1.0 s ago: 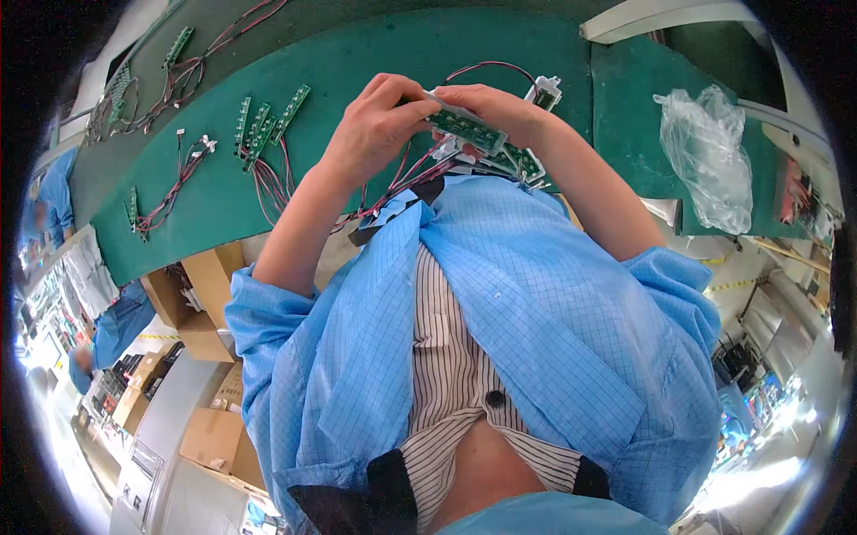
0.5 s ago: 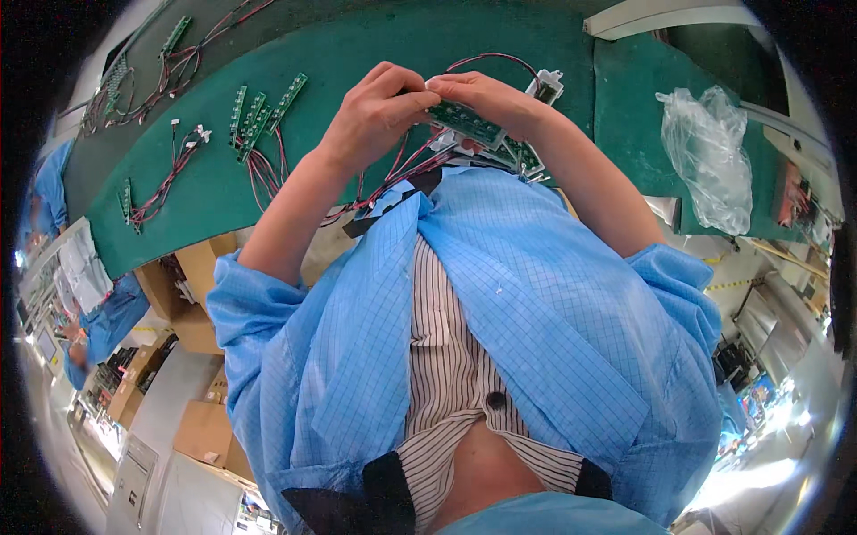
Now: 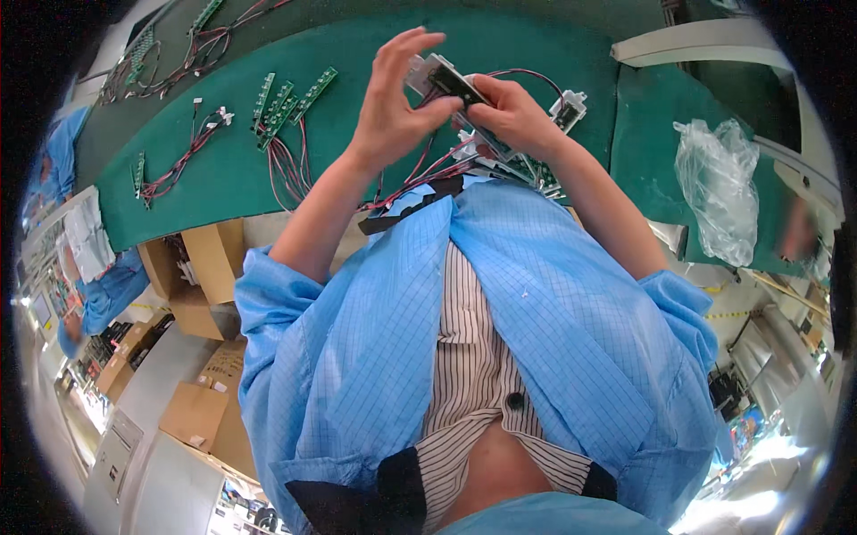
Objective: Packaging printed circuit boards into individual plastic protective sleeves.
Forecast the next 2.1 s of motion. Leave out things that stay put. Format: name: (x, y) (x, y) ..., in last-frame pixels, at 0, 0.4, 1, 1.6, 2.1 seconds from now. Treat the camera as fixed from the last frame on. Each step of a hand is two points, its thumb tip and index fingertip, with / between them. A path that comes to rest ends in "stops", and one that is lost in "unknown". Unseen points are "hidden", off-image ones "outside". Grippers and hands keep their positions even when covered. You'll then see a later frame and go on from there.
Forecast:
green circuit board in white plastic holder with red-black wires: (454, 87) (442, 88) (545, 41) (518, 156) (528, 114)
bunch of wired circuit boards in white plastic holders: (503, 163) (503, 163) (503, 163) (503, 163) (521, 174)
left hand: (448, 100)/(445, 51) (443, 101)/(427, 76) (406, 132)/(408, 143) (443, 177)/(439, 140) (452, 164)/(457, 174)
right hand: (467, 111)/(447, 95) (462, 106)/(455, 109) (553, 55)/(551, 63) (520, 166)/(529, 150) (533, 112)/(542, 100)

